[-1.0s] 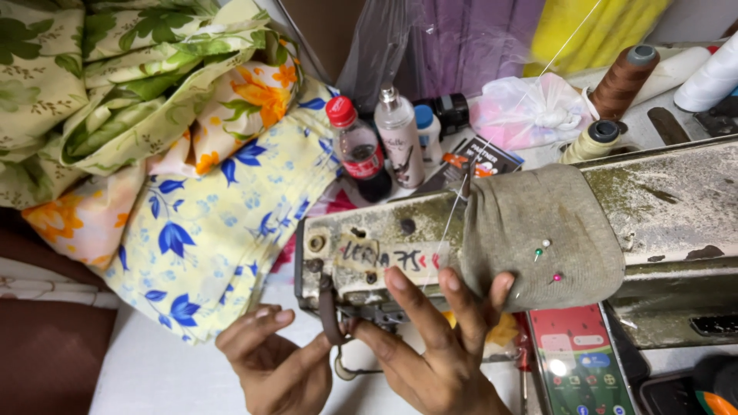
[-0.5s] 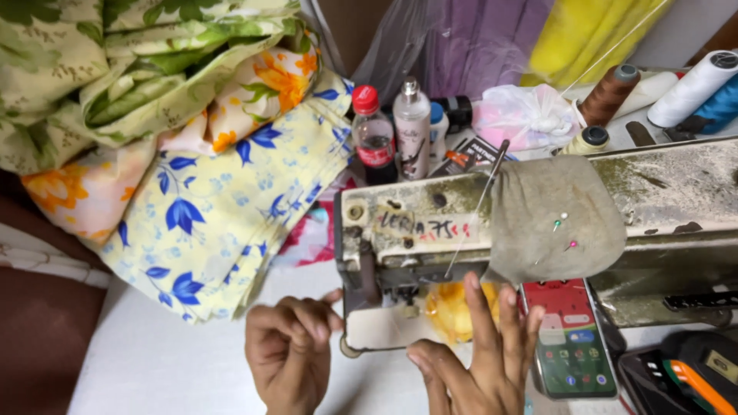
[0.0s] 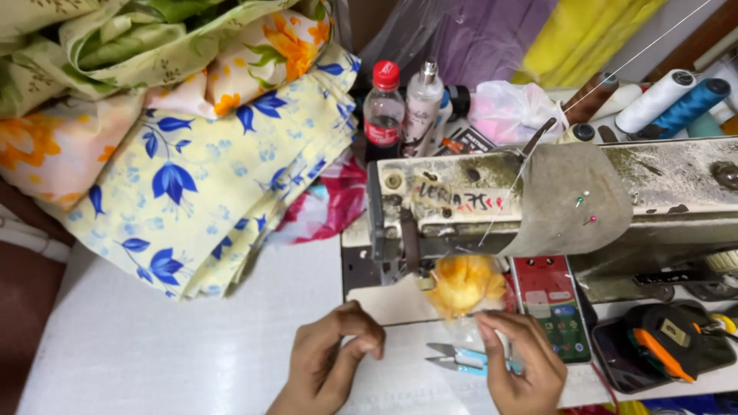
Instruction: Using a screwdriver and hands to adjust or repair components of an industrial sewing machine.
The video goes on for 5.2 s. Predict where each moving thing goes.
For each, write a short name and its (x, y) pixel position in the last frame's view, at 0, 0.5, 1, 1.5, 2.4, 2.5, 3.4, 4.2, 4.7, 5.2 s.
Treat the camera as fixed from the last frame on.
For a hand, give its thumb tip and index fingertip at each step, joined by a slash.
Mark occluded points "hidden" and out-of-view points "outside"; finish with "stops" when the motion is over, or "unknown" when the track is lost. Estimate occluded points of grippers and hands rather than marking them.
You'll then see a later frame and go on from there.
white sewing thread: (489, 231) (481, 232) (487, 234) (377, 294) (351, 290) (365, 297) (403, 319) (402, 351) (388, 334) (392, 265)
left hand: (368, 334)/(374, 346) (327, 297)/(329, 300) (365, 281)/(373, 284) (347, 364)/(352, 373) (271, 337)/(279, 330) (305, 347)/(309, 359) (412, 369)/(408, 363) (403, 369)/(401, 377) (382, 352)/(373, 365) (342, 255)/(352, 253)
right hand: (482, 326)/(480, 324) (437, 289)/(431, 288) (392, 344)/(390, 317) (461, 297)/(461, 295) (509, 348)/(509, 344) unknown

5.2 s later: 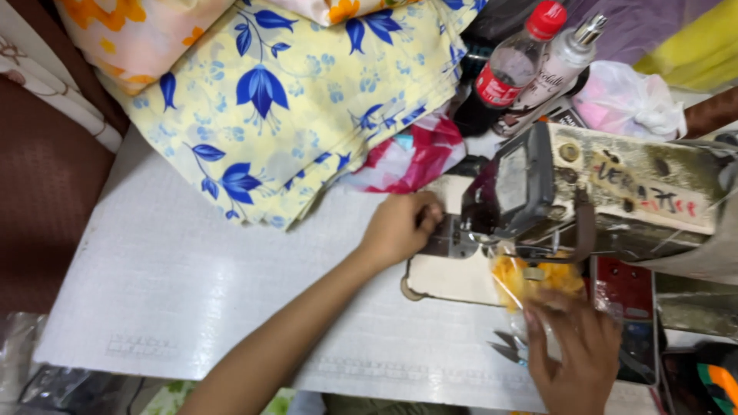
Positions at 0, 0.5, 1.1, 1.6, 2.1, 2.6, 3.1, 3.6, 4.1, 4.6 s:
white sewing thread: (484, 244) (495, 258) (474, 257) (473, 263) (474, 257) (473, 257) (473, 257) (478, 260) (444, 230) hidden
left hand: (426, 220)/(438, 221) (434, 232)/(437, 237) (432, 230)/(431, 234) (434, 230)/(434, 231) (435, 226)/(433, 231) (434, 226)/(432, 231) (434, 225)/(433, 230) (437, 227)/(438, 230) (430, 196)/(421, 206) (451, 253)/(458, 253)
right hand: (529, 312)/(528, 307) (478, 262)/(479, 248) (472, 252)/(471, 242) (475, 254)/(468, 241) (455, 243)/(466, 231) (454, 240)/(468, 227) (456, 240)/(474, 222) (468, 241)/(475, 256) (468, 287)/(466, 286) (463, 352)/(468, 353)

